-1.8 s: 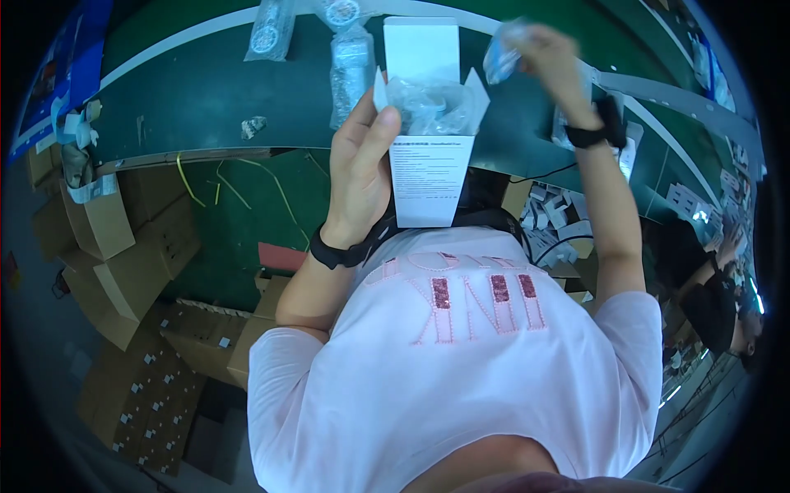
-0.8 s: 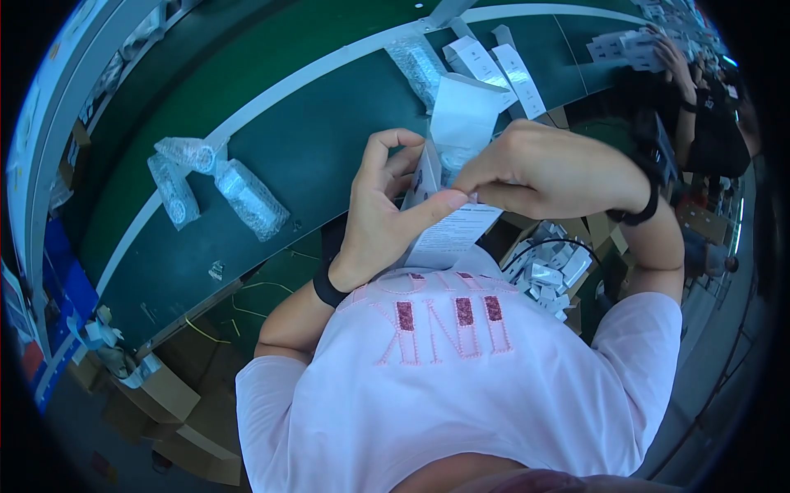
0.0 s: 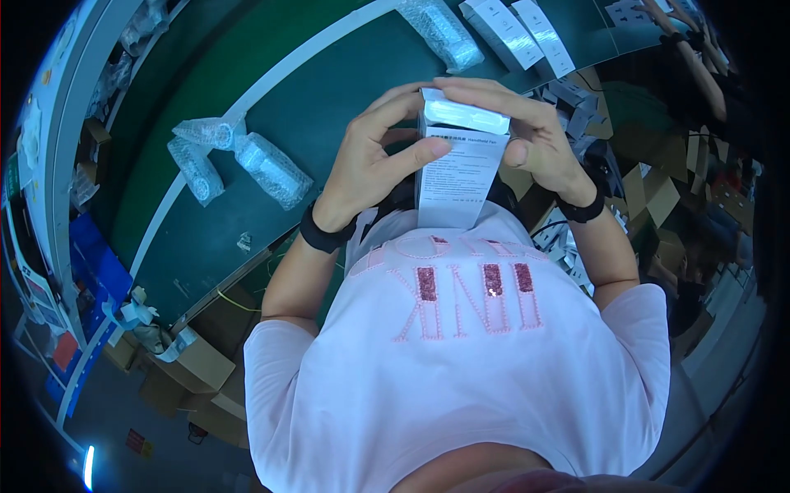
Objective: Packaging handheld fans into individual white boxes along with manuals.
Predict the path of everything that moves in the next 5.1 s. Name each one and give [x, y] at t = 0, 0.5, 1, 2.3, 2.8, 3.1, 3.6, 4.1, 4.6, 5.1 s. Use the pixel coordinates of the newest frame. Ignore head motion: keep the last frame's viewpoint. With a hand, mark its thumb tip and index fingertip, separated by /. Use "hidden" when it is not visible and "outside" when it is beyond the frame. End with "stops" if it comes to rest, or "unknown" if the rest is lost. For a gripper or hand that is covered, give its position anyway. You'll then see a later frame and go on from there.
white fan box: [459, 166] [468, 150] [578, 15] [577, 13] [577, 13] [577, 13] [577, 13] [577, 13] hidden hidden
white fan box: [502, 32] [502, 32] [506, 25] [381, 114] [344, 148] [353, 139] [396, 181] [432, 174] [451, 177] [458, 201]
bubble-wrapped handheld fan: [441, 32] [441, 32] [441, 32] [441, 32] [447, 44] [445, 42] [418, 66] [438, 33] [347, 160] [386, 164]
white fan box: [544, 37] [544, 37] [544, 37] [507, 6] [530, 20] stops
left hand: [448, 152]/[440, 108] [457, 136]/[447, 80] [519, 34]/[491, 41] [332, 107]/[380, 104] [362, 191]/[320, 165] [355, 129]/[322, 127] [364, 130]/[375, 119] [393, 117]/[407, 104] [377, 110]/[402, 88] [385, 137]/[430, 112]
right hand: [490, 134]/[455, 93] [483, 148]/[466, 98] [599, 30]/[596, 33] [504, 24]/[515, 1] [435, 22]/[434, 11] [457, 7]/outside outside [369, 46]/outside outside outside

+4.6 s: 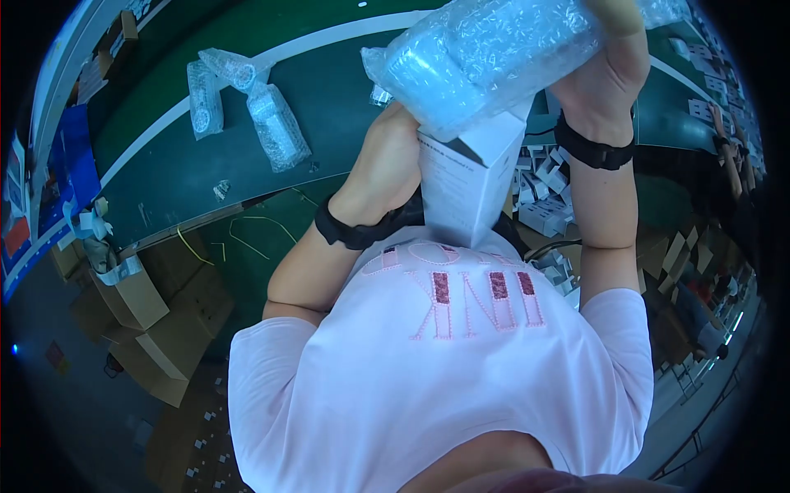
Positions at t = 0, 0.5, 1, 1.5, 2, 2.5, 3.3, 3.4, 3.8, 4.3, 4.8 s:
white fan box: [467, 182] [472, 205] [500, 210] [361, 182] [338, 183] [468, 199] [495, 198] [513, 195] [537, 194] [621, 92] [637, 85]
bubble-wrapped handheld fan: [494, 55] [523, 82] [423, 120] [380, 140] [341, 125] hidden hidden hidden hidden hidden hidden
small plastic accessory bag: [381, 94] [381, 94] [381, 94] [381, 94] [346, 27] hidden hidden hidden hidden hidden hidden
white fan box: [570, 81] [570, 81] [570, 81] [570, 81] [570, 81] [570, 81] [570, 81] [570, 81] [570, 81] [550, 79] [478, 101]
left hand: [424, 90]/[451, 84] [425, 115]/[475, 111] [467, 121]/[505, 123] [306, 149]/[347, 122] [289, 142]/[317, 123] [450, 156]/[449, 111] [497, 186]/[494, 125] [514, 184]/[511, 129] [543, 164]/[542, 146] [559, 78]/[531, 64] [459, 74]/[474, 80]

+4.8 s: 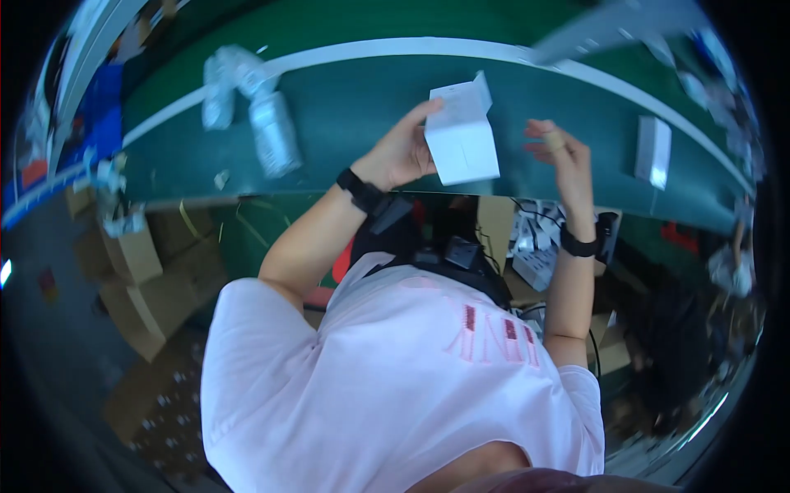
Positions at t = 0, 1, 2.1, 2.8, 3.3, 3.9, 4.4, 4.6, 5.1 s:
white fan box: [462, 136] [351, 183] hidden [370, 172] [375, 179] [277, 167] [402, 185] [415, 229] [438, 239]
bubble-wrapped handheld fan: [274, 133] [274, 133] [368, 145] [404, 78] [383, 117] [280, 134] [330, 145] [361, 153] [471, 190]
small plastic accessory bag: hidden [370, 95] hidden hidden hidden [415, 96] [400, 95] [429, 155] hidden
left hand: [441, 105]/[464, 112] [334, 212]/[321, 192] [347, 211]/[381, 159] [366, 122]/[363, 135] [364, 121]/[377, 132] [241, 140]/[266, 125] [350, 84]/[418, 105] [399, 124]/[445, 150] [429, 224]/[466, 150]
right hand: [539, 128]/[529, 123] [288, 150]/[272, 156] [356, 158]/[364, 42] [440, 31]/[431, 29] [375, 94]/[374, 79] [411, 87]/[428, 66] [407, 81]/[415, 59] [451, 184]/[459, 183] [548, 210]/[561, 134]

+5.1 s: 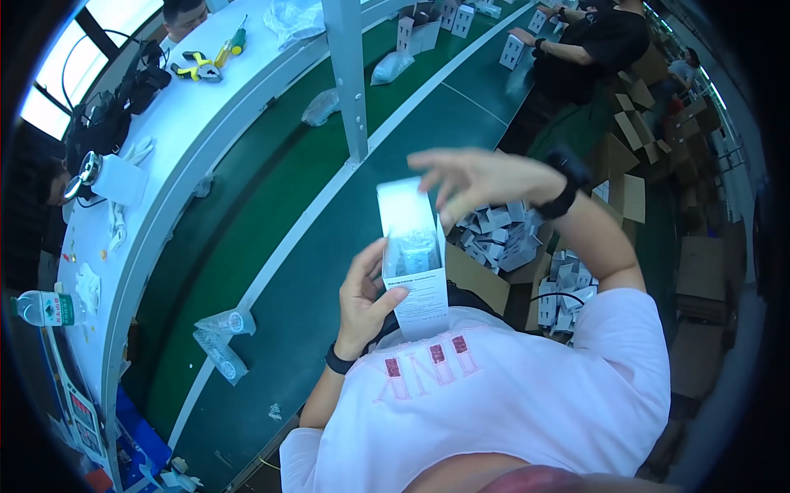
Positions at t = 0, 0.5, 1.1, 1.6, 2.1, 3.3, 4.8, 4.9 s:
white fan box: [417, 283] [430, 261] [398, 264] [458, 224] [481, 134] [407, 119] hidden hidden
bubble-wrapped handheld fan: [322, 107] [322, 107] [322, 107] [322, 107] [311, 132] [307, 223] [331, 248] [331, 248]
left hand: [407, 284]/[384, 237] [417, 249]/[412, 219] [393, 257]/[378, 219] [429, 200]/[415, 189] [323, 122]/[317, 108] [308, 277]/[274, 261] [499, 184]/[496, 185] [503, 181]/[499, 183]
right hand: [438, 209]/[407, 175] [431, 208]/[412, 190] [410, 236]/[388, 228] [458, 205]/[448, 192] [482, 113]/[487, 99] [364, 182]/[362, 170] [521, 236]/[518, 226] [521, 237]/[517, 229]

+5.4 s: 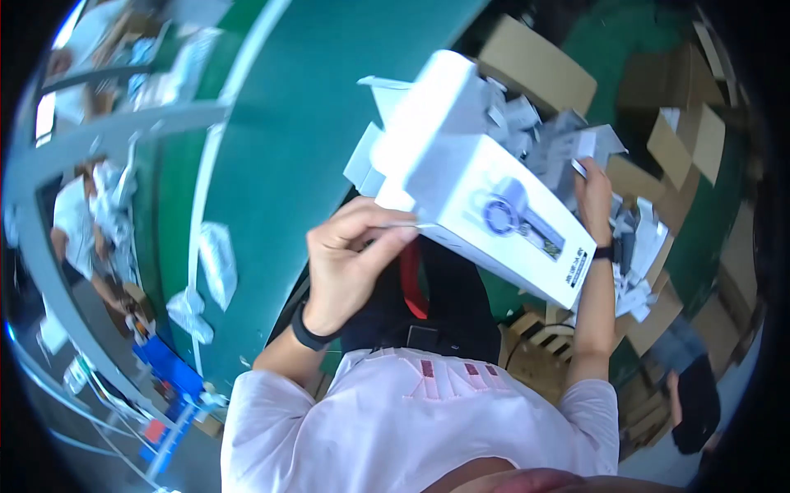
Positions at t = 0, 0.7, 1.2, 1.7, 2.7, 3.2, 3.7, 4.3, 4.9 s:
bubble-wrapped handheld fan: [217, 263] [217, 263] [217, 263] [217, 263] [247, 267] [159, 353] [126, 406] [119, 417] [123, 409]
white fan box: [500, 216] [268, 216] [272, 186] [247, 257] [233, 346] [212, 354] [193, 370] [204, 374] [209, 385]
white fan box: [393, 129] [217, 197] stops
white fan box: [580, 154] [391, 98] [311, 144] [316, 131] [229, 154] stops
white fan box: [601, 144] [313, 75] [267, 100] stops
left hand: [406, 228]/[406, 212] [257, 198]/[248, 181] [270, 177]/[286, 174] [227, 243]/[250, 232] [214, 340]/[221, 323] [197, 340]/[202, 321] [171, 350]/[178, 325] [181, 358]/[187, 328] [183, 369]/[192, 338]
right hand: [579, 173]/[578, 163] [299, 65]/[282, 65] [269, 180]/[265, 156] [335, 171]/[330, 109] [233, 240]/[240, 213] [139, 293]/[142, 274] [91, 361]/[85, 342] [112, 388]/[106, 369] [135, 401]/[129, 390]

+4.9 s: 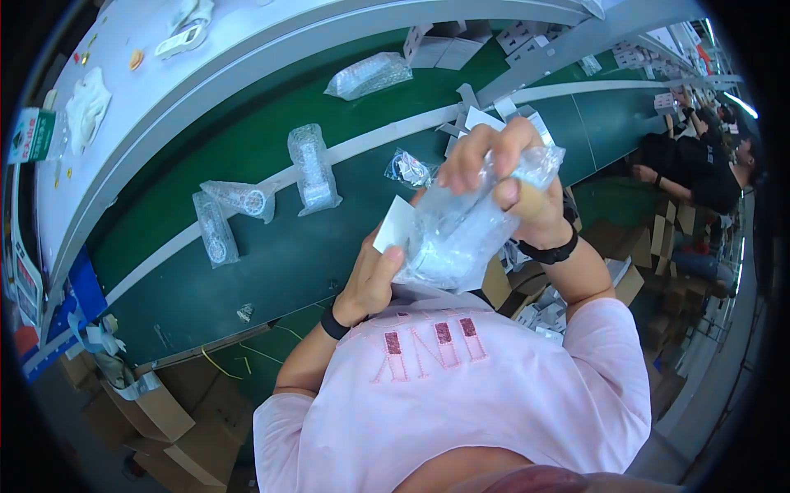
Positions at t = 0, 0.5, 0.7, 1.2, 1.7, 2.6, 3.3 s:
bubble-wrapped handheld fan: [475, 222] [401, 229] [332, 229] [298, 236] [442, 184] [377, 198] hidden
white fan box: [422, 281] [389, 231] [347, 238] [319, 256] [443, 215] [388, 235] [396, 232]
white fan box: [484, 126] [484, 126] [484, 126] [484, 126] [484, 126] [497, 137] [509, 158]
white fan box: [501, 127] [501, 127] [501, 127] [501, 127] [501, 127] [494, 111] [531, 148]
bunch of open white fan boxes: [444, 46] [444, 46] [444, 46] [445, 67] [546, 130] [555, 113] [555, 113]
white fan box: hidden hidden hidden [428, 28] [428, 28] [428, 28] [386, 44]
left hand: [396, 246]/[414, 217] [354, 240]/[361, 196] [294, 245]/[302, 219] [267, 253]/[281, 231] [398, 185]/[415, 173] [358, 214]/[338, 205] [395, 45]/[375, 23]
right hand: [483, 225]/[482, 199] [434, 261]/[413, 233] [443, 96]/[438, 70] [435, 115]/[447, 104] [557, 117]/[554, 93] [512, 156]/[510, 103] [549, 67]/[561, 45]

